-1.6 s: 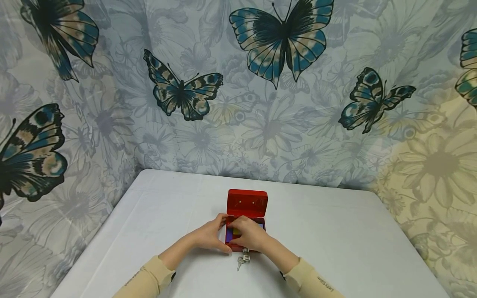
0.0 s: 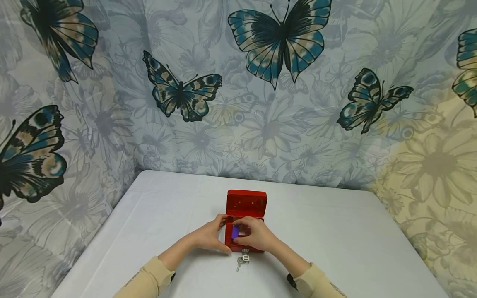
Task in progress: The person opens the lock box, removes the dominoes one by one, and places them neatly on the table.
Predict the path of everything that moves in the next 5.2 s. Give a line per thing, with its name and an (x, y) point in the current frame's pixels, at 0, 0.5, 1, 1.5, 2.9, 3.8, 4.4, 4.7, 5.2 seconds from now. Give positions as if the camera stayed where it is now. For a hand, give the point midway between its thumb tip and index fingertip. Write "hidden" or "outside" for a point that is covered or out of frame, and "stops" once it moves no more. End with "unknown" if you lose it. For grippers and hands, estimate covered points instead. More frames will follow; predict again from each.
purple domino: (235, 232) (241, 230) (249, 229) (259, 228) (272, 233) (270, 239) stops
right hand: (240, 233) (245, 232) (253, 229) (264, 229) (276, 234) (274, 240) stops

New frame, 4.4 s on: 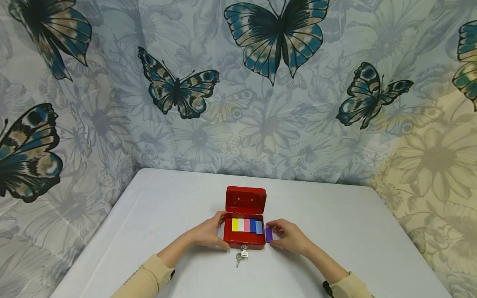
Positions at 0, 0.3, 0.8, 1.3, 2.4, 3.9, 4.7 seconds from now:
right hand: (274, 235) (274, 235) (274, 235) (274, 234) (277, 226) (251, 221) (241, 227)

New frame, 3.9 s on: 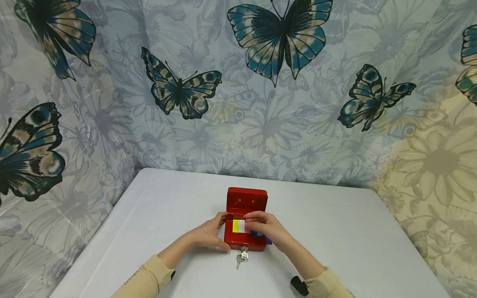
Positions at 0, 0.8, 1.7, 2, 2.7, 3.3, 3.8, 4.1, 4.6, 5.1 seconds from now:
yellow domino: (236, 226) (236, 226) (233, 230) (233, 230) (232, 230) (229, 236) stops
right hand: (252, 222) (242, 228) (239, 232) (241, 228) (239, 228) (237, 232) (235, 235) stops

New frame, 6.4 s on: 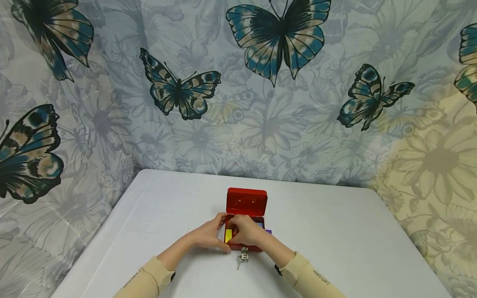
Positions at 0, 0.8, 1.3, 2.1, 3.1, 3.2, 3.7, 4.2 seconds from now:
yellow domino: (228, 236) (230, 234) (234, 231) (243, 228) (264, 227) (266, 227) (277, 231) (277, 236)
right hand: (233, 237) (236, 236) (239, 233) (249, 229) (270, 227) (272, 227) (282, 232) (282, 237)

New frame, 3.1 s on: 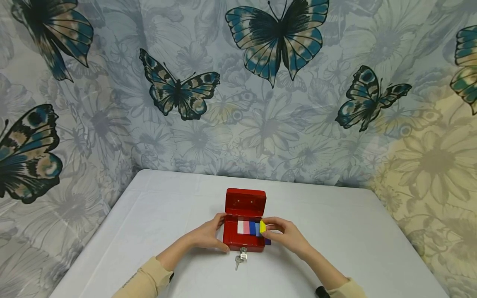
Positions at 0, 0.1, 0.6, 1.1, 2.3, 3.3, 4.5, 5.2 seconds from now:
yellow domino: (262, 227) (264, 227) (276, 231) (276, 235) stops
right hand: (268, 227) (270, 228) (281, 232) (281, 237) (279, 239) (281, 234) (281, 221) (269, 219)

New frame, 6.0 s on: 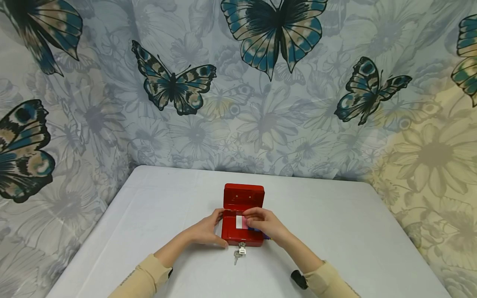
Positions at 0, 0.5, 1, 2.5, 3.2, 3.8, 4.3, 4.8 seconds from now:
white domino: (239, 222) (239, 222) (238, 225) (233, 228) (232, 229) (228, 231) stops
right hand: (252, 219) (246, 224) (244, 226) (242, 225) (241, 227) (236, 231) stops

